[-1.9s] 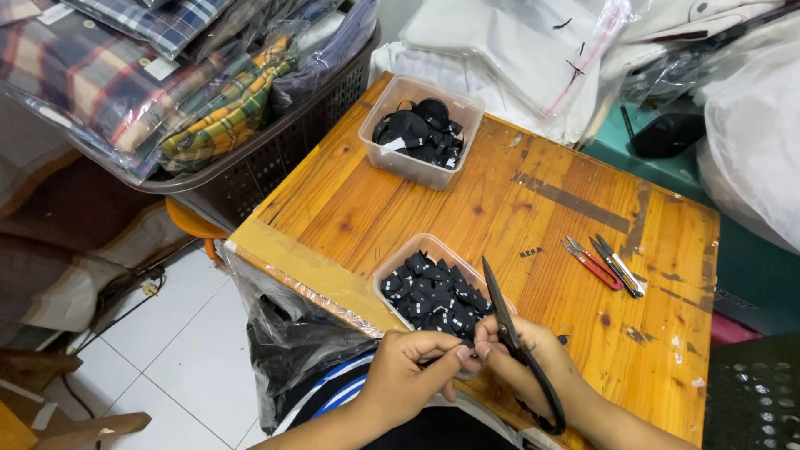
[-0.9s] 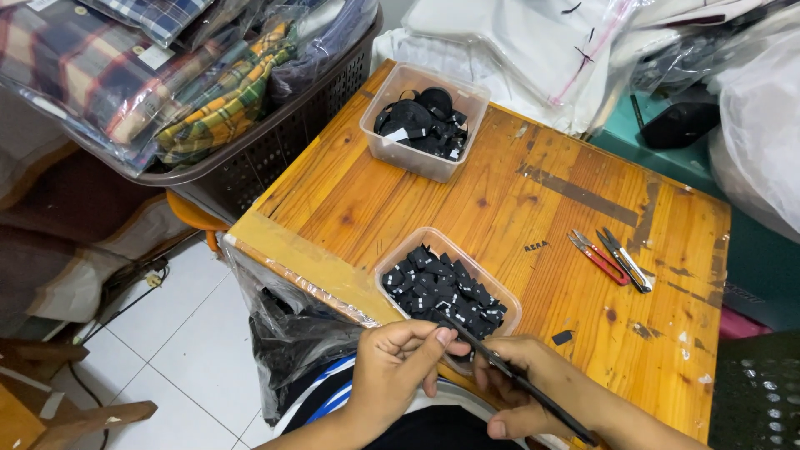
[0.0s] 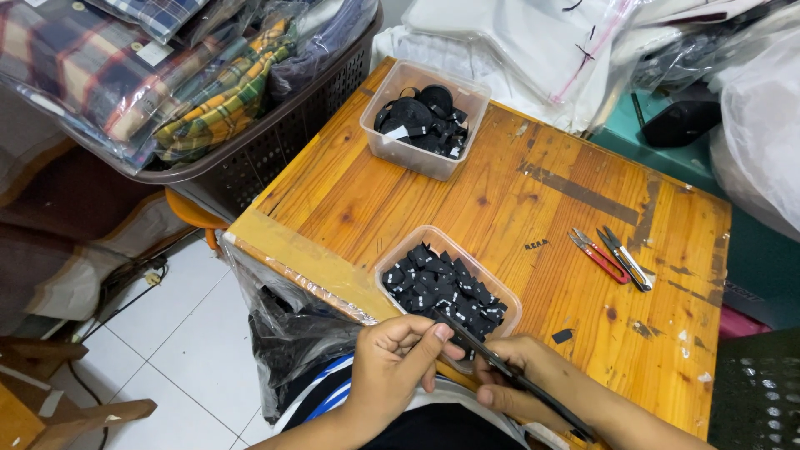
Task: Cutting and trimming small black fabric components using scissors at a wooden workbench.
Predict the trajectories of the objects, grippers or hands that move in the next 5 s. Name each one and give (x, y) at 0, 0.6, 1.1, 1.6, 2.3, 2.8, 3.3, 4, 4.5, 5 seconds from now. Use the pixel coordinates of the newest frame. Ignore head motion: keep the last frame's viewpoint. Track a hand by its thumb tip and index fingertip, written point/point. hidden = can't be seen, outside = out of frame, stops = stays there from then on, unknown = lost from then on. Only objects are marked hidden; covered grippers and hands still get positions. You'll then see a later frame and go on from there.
large black scissors: (510, 374) (507, 372) (506, 370) (528, 349) (581, 296) (557, 292) (603, 293) (543, 342) (569, 355) (526, 366)
clear tub of cut black labels: (446, 294) (446, 294) (446, 294) (446, 294) (445, 299) (454, 330) (434, 317) stops
black fabric label strip: (444, 321) (442, 321) (442, 321) (460, 342) (438, 321) (439, 350) (416, 327) (490, 350) (451, 324) (438, 311)
left hand: (443, 329)/(452, 339) (442, 326)/(451, 339) (443, 326)/(452, 339) (457, 341)/(469, 350) (436, 323)/(441, 326) (439, 350)/(439, 364) (425, 336)/(422, 319) (483, 368)/(476, 363) (442, 335)/(444, 335) (425, 321)/(428, 325)
right hand: (471, 395)/(498, 392) (468, 384)/(497, 389) (466, 387)/(494, 390) (483, 353)/(480, 347) (555, 287)/(572, 261) (545, 305)/(556, 272) (574, 306)/(579, 250) (501, 347)/(514, 338) (560, 417)/(530, 352) (499, 395)/(504, 383)

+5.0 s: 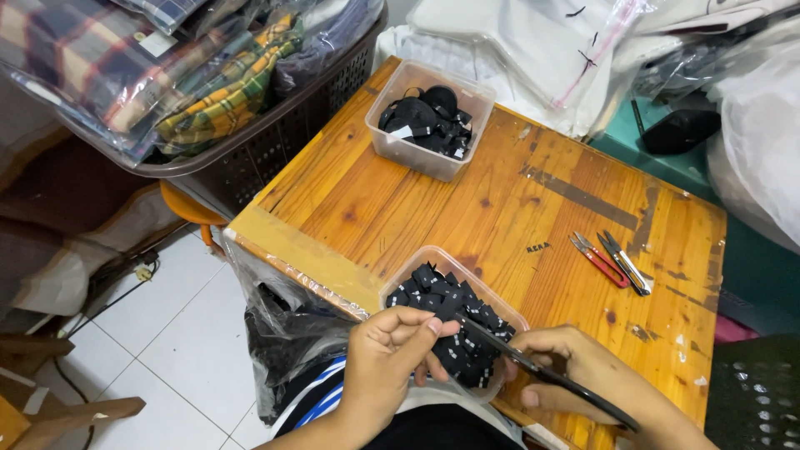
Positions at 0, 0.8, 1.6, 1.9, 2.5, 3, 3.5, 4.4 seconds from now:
large black scissors: (535, 369) (519, 365) (517, 368) (520, 370) (512, 352) (537, 342) (532, 365) (519, 371)
black fabric label strip: (448, 312) (443, 320) (442, 321) (443, 322) (479, 357) (487, 350) (441, 313) (438, 321)
left hand: (434, 322)/(437, 326) (438, 324)/(444, 331) (438, 324)/(449, 334) (439, 326)/(445, 333) (481, 360)/(478, 368) (478, 362)/(482, 366) (430, 324)/(436, 321) (436, 326)/(443, 324)
right hand: (508, 397)/(512, 385) (488, 370)/(496, 391) (480, 374)/(500, 394) (485, 381)/(501, 392) (476, 357)/(485, 358) (501, 339)/(505, 348) (512, 412)/(516, 381) (493, 388)/(518, 392)

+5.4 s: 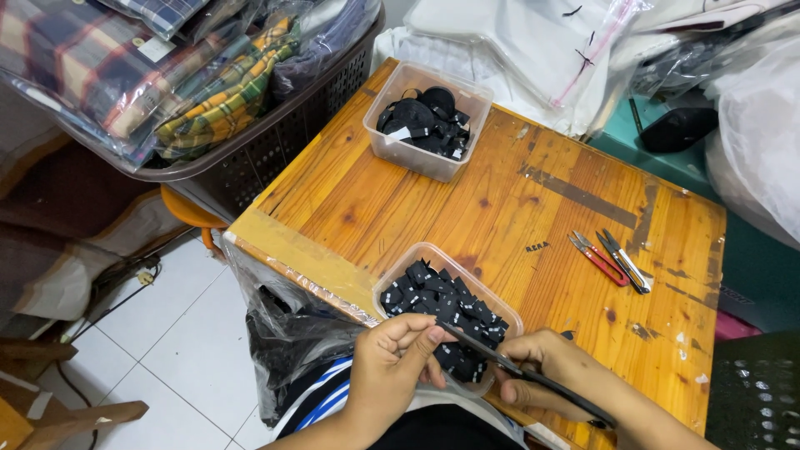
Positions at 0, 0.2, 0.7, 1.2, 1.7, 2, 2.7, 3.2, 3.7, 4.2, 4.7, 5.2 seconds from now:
large black scissors: (520, 373) (529, 358) (508, 351) (541, 339) (531, 370) (525, 370) (521, 371) (518, 371) (518, 371) (530, 357) (525, 351) (559, 365)
black fabric label strip: (439, 324) (440, 324) (471, 355) (488, 344) (433, 308) (440, 313) (445, 324) (443, 325) (443, 326) (457, 344) (473, 355) (460, 335)
left hand: (440, 330)/(450, 331) (438, 330)/(445, 321) (473, 366)/(472, 318) (474, 361)/(481, 354) (427, 321)/(432, 317) (432, 325)/(437, 326) (442, 332)/(447, 336) (441, 332)/(446, 336) (442, 334)/(445, 337) (459, 347)/(457, 334) (476, 366)/(476, 346) (453, 348)/(457, 339)
right hand: (490, 393)/(514, 396) (501, 373)/(509, 378) (474, 354)/(477, 363) (503, 338)/(506, 344) (502, 411)/(508, 386) (493, 408)/(503, 389) (482, 381)/(522, 390) (479, 381)/(515, 394) (479, 393)/(506, 399) (485, 373)/(483, 352) (488, 348)/(494, 358) (550, 419)/(520, 367)

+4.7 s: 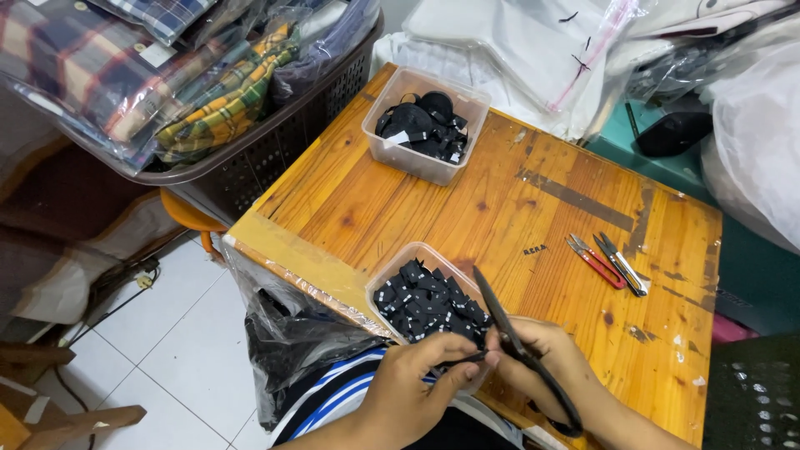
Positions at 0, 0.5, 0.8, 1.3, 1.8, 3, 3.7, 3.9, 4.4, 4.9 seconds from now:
large black scissors: (522, 354) (555, 367) (556, 384) (533, 378) (521, 375) (520, 376) (516, 360) (510, 358) (545, 353) (530, 376)
black fabric label strip: (470, 357) (457, 338) (440, 316) (449, 318) (446, 324) (442, 327) (469, 355) (473, 366) (469, 347) (433, 311)
left hand: (473, 368)/(473, 349) (450, 350)/(454, 341) (433, 332)/(434, 323) (440, 336)/(445, 330) (442, 339)/(442, 332) (442, 337)/(448, 340) (468, 368)/(467, 334) (479, 376)/(476, 338) (460, 361)/(464, 356) (420, 330)/(428, 321)
right hand: (485, 351)/(492, 361) (545, 420)/(517, 369) (528, 431)/(509, 384) (495, 415)/(488, 389) (480, 388)/(509, 396) (477, 394)/(516, 398) (473, 363)/(473, 362) (479, 362)/(482, 371) (521, 385)/(506, 349) (503, 420)/(511, 395)

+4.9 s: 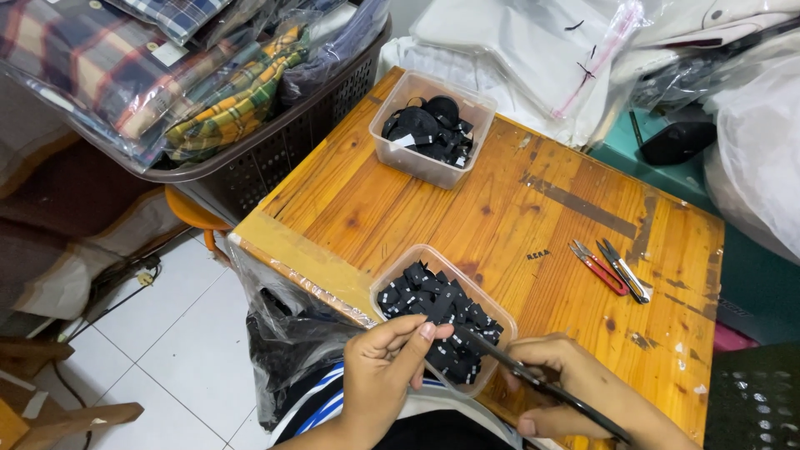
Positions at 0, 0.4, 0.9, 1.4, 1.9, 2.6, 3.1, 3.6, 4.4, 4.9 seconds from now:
large black scissors: (535, 379) (520, 380) (513, 378) (514, 377) (512, 376) (512, 378) (524, 362) (530, 363) (535, 380) (517, 381)
black fabric label strip: (439, 312) (447, 315) (445, 327) (445, 327) (445, 326) (443, 326) (446, 331) (477, 368) (439, 310) (442, 322)
left hand: (425, 331)/(434, 322) (435, 335)/(438, 330) (439, 338)/(448, 338) (439, 338)/(447, 338) (439, 336)/(444, 336) (440, 335)/(446, 337) (441, 337)/(449, 341) (481, 379)/(485, 374) (426, 330)/(434, 326) (435, 334)/(443, 323)
right hand: (507, 423)/(515, 398) (485, 401)/(512, 397) (477, 382)/(490, 400) (475, 375)/(488, 401) (475, 376)/(500, 402) (471, 384)/(500, 404) (480, 365)/(494, 376) (489, 363)/(503, 374) (505, 431)/(518, 394) (485, 410)/(510, 393)

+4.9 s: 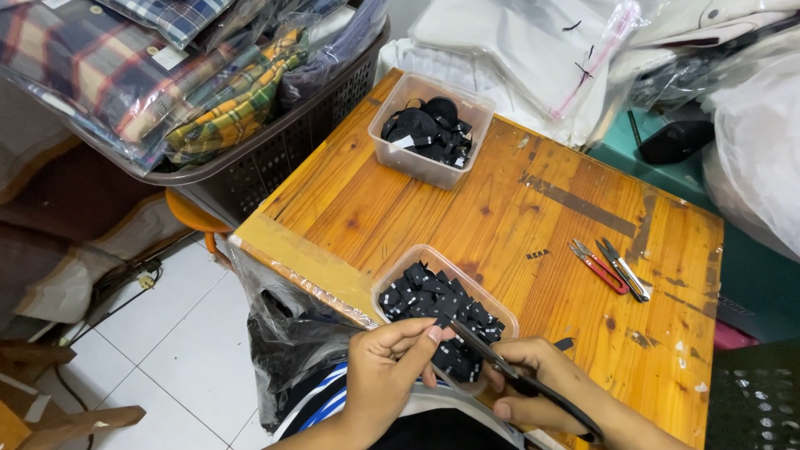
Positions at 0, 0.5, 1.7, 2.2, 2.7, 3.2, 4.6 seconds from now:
large black scissors: (518, 380) (515, 379) (512, 376) (513, 376) (527, 361) (520, 366) (572, 366)
black fabric label strip: (442, 321) (444, 326) (444, 326) (444, 326) (471, 352) (479, 365) (454, 322)
left hand: (435, 334)/(443, 323) (437, 337)/(445, 332) (436, 334)/(447, 334) (436, 332)/(445, 333) (465, 358)/(473, 362) (477, 371)/(479, 372) (440, 341)/(444, 337)
right hand: (486, 409)/(510, 391) (477, 392)/(514, 392) (474, 381)/(502, 397) (470, 383)/(518, 395) (486, 368)/(486, 366) (482, 371)/(490, 373) (569, 436)/(523, 358)

